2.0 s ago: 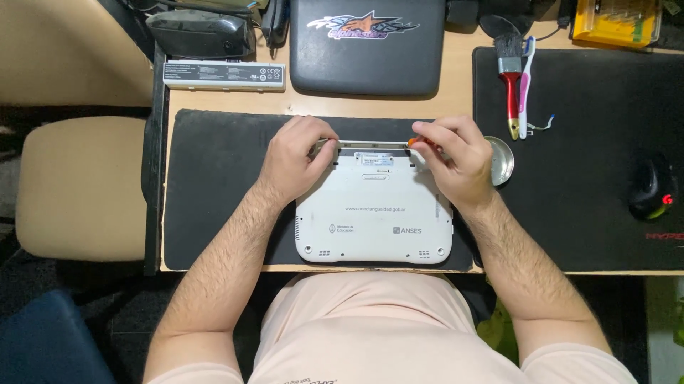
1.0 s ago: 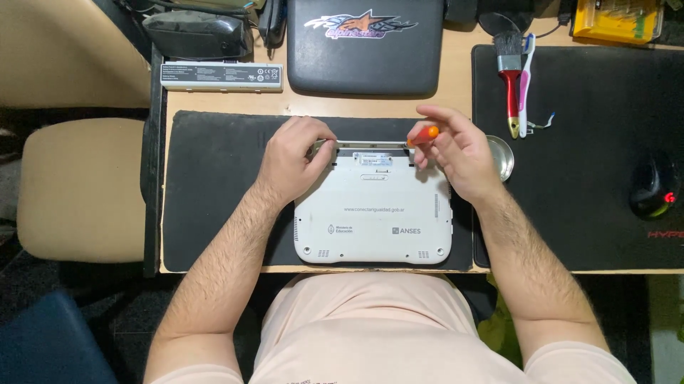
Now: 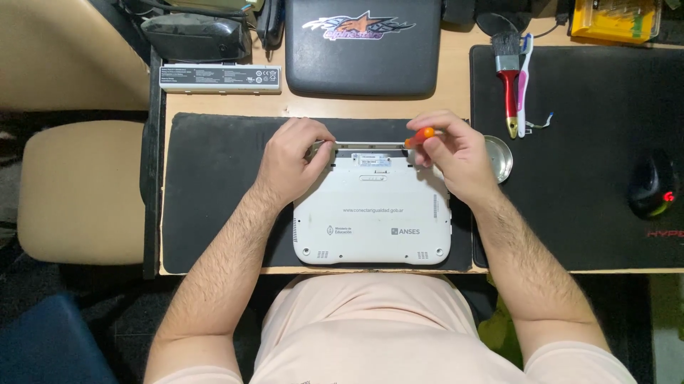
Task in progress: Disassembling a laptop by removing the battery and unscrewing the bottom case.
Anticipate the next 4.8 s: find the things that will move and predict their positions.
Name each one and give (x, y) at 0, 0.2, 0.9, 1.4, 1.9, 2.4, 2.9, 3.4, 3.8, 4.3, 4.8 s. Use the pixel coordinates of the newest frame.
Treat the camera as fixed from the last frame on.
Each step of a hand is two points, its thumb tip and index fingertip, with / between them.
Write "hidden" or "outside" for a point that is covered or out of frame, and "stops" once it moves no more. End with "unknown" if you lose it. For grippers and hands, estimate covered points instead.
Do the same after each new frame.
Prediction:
orange-handled screwdriver: (419, 138) (424, 136) (505, 112) (512, 110) (452, 123) (393, 127) (389, 133) (388, 137) (384, 146) (388, 140) (381, 150)
left hand: (329, 141)/(333, 142) (329, 140)/(332, 142) (328, 141)/(332, 143) (326, 140)/(329, 143) (303, 129)/(306, 129) (309, 129)/(312, 129) stops
right hand: (423, 135)/(416, 125) (411, 151)/(425, 117) (480, 137)/(485, 108) (493, 129)/(494, 123) (439, 131)/(431, 132) (380, 133)/(384, 125) (380, 139)/(384, 131) (385, 143)/(374, 129) (376, 146)/(375, 134) (392, 145)/(389, 135) (385, 144)/(398, 144)

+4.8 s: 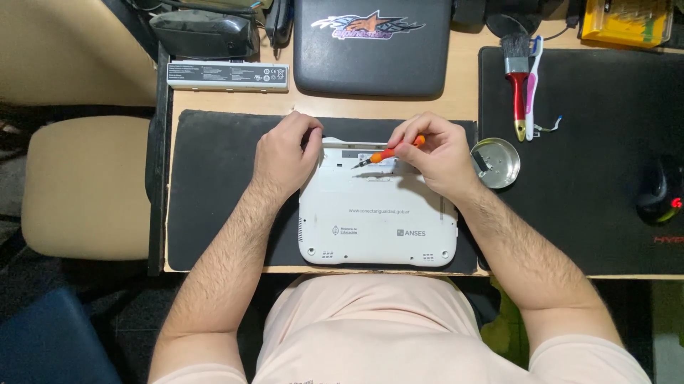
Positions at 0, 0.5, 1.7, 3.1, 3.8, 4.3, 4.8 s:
orange-handled screwdriver: (389, 153) (405, 141) (394, 145) (501, 117) (515, 115) (514, 122) (450, 138)
right hand: (393, 146)/(406, 147) (393, 142)/(400, 129) (396, 147)/(394, 136) (471, 144)/(476, 114) (490, 139)/(489, 133) (484, 145)/(486, 142) (432, 146)/(423, 150)

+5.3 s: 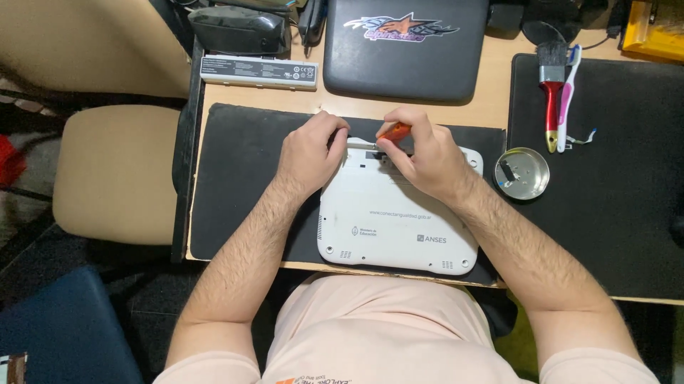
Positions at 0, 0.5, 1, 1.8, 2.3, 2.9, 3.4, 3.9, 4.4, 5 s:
orange-handled screwdriver: (393, 133) (390, 140) (382, 141) (391, 140) (396, 143) (395, 137) (394, 136) (407, 138) stops
right hand: (382, 141)/(388, 118) (383, 142)/(387, 132) (387, 145)/(371, 115) (401, 134)/(380, 129) (391, 147)/(399, 132) (409, 127)/(385, 128) (392, 140)/(391, 126) (396, 136)/(387, 127) (393, 139)/(389, 137) (392, 147)/(397, 132)

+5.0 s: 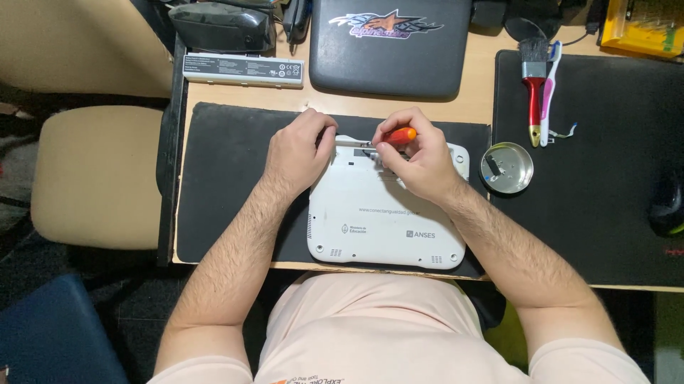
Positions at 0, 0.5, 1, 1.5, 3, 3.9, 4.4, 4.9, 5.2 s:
orange-handled screwdriver: (393, 138) (529, 121) (548, 126) (392, 138) (333, 134) (344, 142) (340, 135) stops
right hand: (379, 145)/(384, 129) (511, 118)/(519, 114) (525, 135)/(523, 133) (377, 155)/(377, 132) (331, 143)/(309, 119) (331, 152)/(330, 127) (340, 131)/(332, 134) (344, 122)/(324, 133) (345, 123)/(333, 135)

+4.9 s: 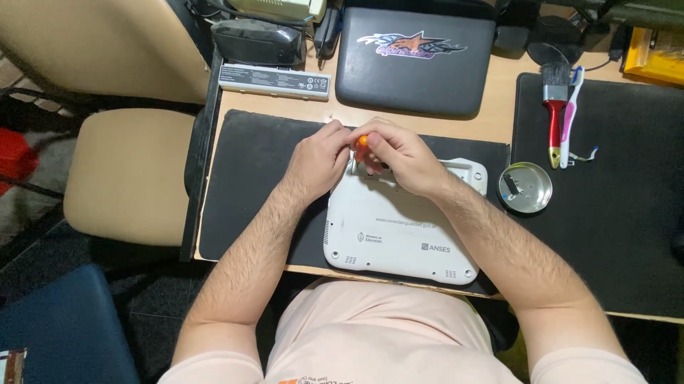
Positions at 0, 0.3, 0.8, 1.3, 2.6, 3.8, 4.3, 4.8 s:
orange-handled screwdriver: (362, 145) (362, 150) (369, 144) (368, 137) (367, 137) (556, 160) (582, 172) (594, 171)
left hand: (346, 145)/(349, 150) (347, 144)/(351, 148) (345, 144)/(352, 146) (346, 144)/(351, 147) (346, 144)/(351, 146) (354, 158)/(358, 158) (348, 171)/(358, 171) (352, 172)/(361, 174)
right hand: (368, 134)/(348, 143) (369, 135)/(356, 146) (356, 156)/(358, 127) (358, 146)/(353, 131) (358, 145)/(350, 132) (555, 150)/(558, 145) (555, 170)/(563, 167) (566, 167)/(578, 167)

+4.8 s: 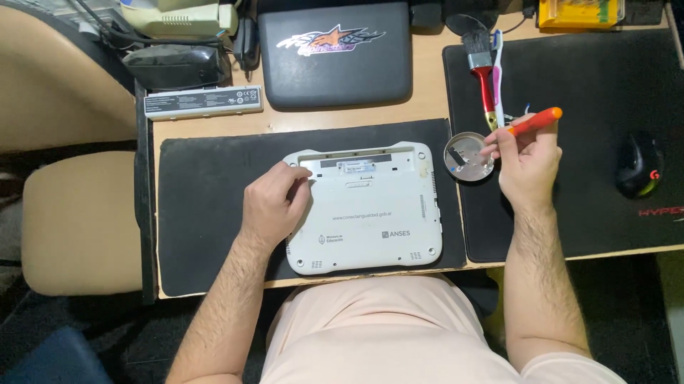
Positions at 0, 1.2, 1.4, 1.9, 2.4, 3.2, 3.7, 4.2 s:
orange-handled screwdriver: (526, 127) (484, 163) (475, 177) (479, 198) (483, 196) (463, 232) (451, 233) (452, 230)
white laptop: (362, 209) (362, 209) (360, 206) (364, 204) (365, 198) (358, 189) stops
left hand: (300, 176)/(309, 176) (296, 198)/(281, 174) (317, 209)/(283, 171) (310, 205)/(286, 196) (308, 200)/(285, 194) (320, 217)/(301, 188) stops
right hand: (500, 129)/(512, 126) (481, 161)/(470, 158) (479, 175)/(458, 181) (486, 194)/(460, 204) (494, 197)/(469, 198) (446, 236)/(487, 219) (435, 229)/(442, 232) (435, 230)/(444, 232)

